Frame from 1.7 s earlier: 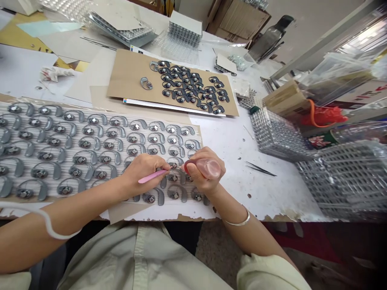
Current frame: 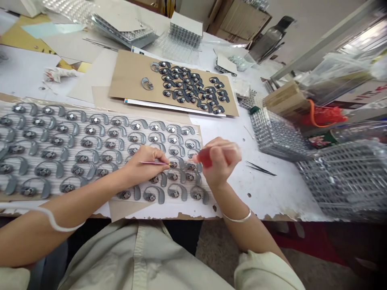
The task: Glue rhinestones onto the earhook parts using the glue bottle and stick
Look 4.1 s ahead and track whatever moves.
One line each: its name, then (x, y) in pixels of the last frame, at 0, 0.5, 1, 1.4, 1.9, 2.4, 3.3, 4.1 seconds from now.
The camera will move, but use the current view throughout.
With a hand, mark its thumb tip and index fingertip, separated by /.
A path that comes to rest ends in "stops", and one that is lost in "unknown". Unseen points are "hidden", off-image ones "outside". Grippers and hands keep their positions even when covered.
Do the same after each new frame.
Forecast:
pink stick tool: (155, 164) (150, 184) (145, 192) (151, 180) (151, 183) (152, 194) stops
red glue squeeze bottle: (215, 155) (236, 146) (229, 141) (237, 145) (240, 138) (196, 153) (190, 153) (190, 153)
left hand: (168, 166)/(168, 167) (171, 175)/(177, 173) (165, 179)/(171, 176) (165, 169)/(168, 169) (161, 169)/(165, 170) (162, 171)/(162, 175) stops
right hand: (213, 146)/(211, 154) (239, 130)/(235, 134) (237, 124)/(230, 130) (239, 133)/(235, 138) (251, 120)/(239, 130) (180, 149)/(185, 150) (176, 149)/(181, 152) (178, 148)/(182, 155)

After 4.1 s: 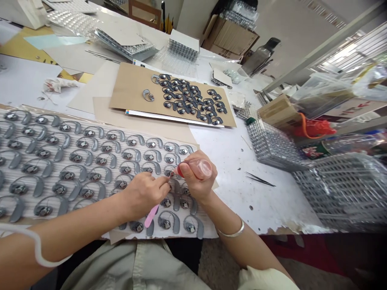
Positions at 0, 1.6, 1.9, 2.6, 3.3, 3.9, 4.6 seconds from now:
pink stick tool: (154, 210) hidden hidden hidden (151, 202) stops
red glue squeeze bottle: (195, 168) (179, 165) (188, 175) (198, 171) (194, 170) (199, 174) (199, 172)
right hand: (183, 163)/(187, 170) (160, 164)/(176, 167) (165, 174)/(180, 168) (181, 168)/(189, 163) (183, 165)/(188, 167) stops

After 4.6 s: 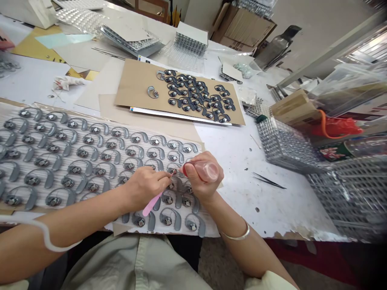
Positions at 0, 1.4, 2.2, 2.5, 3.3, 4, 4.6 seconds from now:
pink stick tool: (154, 201) (153, 196) (153, 195) (152, 193) (152, 185) stops
right hand: (186, 164)/(192, 164) (192, 161)/(194, 170) (188, 164)/(194, 171) (186, 166)/(192, 172) (184, 170)/(190, 172) (187, 169)/(192, 174) (183, 169)/(188, 174)

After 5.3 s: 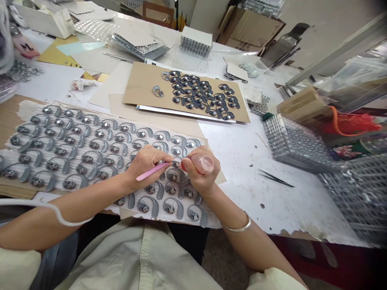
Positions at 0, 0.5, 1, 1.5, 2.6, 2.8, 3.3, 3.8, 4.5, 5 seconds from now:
pink stick tool: (154, 171) (123, 131) (77, 111) (90, 120) (155, 173) (155, 175) stops
red glue squeeze bottle: (198, 164) (224, 147) (215, 147) (231, 145) (208, 140) (203, 145) (199, 145) stops
left hand: (171, 163)/(171, 162) (152, 128)/(148, 126) (112, 100)/(106, 99) (131, 115)/(125, 111) (171, 157)/(167, 161) stops
right hand: (185, 158)/(189, 162) (234, 130)/(227, 143) (226, 128)/(218, 141) (258, 125)/(230, 137) (198, 136)/(200, 136) (188, 142)/(193, 139) (185, 142)/(189, 145) stops

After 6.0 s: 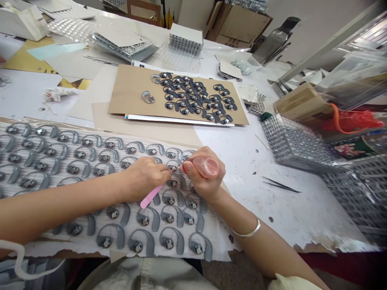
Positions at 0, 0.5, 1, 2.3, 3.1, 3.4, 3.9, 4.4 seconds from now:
pink stick tool: (152, 194) (151, 190) (152, 191) (151, 170) stops
red glue squeeze bottle: (201, 167) (206, 167) (203, 167) (199, 174) (200, 173) (200, 173) (200, 172) (221, 158)
left hand: (165, 176)/(163, 179) (165, 174)/(163, 178) (166, 176)/(163, 179) (164, 171)/(167, 172) stops
right hand: (184, 162)/(188, 166) (191, 161)/(196, 164) (188, 161)/(192, 165) (183, 168)/(187, 169) (184, 168)/(187, 168) (184, 168)/(187, 166) (183, 167)/(187, 165) (216, 148)/(215, 159)

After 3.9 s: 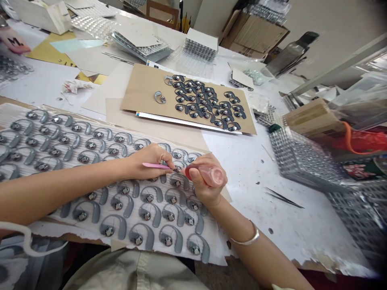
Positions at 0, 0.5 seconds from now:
red glue squeeze bottle: (206, 174) (228, 163)
right hand: (190, 168)/(194, 166) (225, 152)/(222, 163)

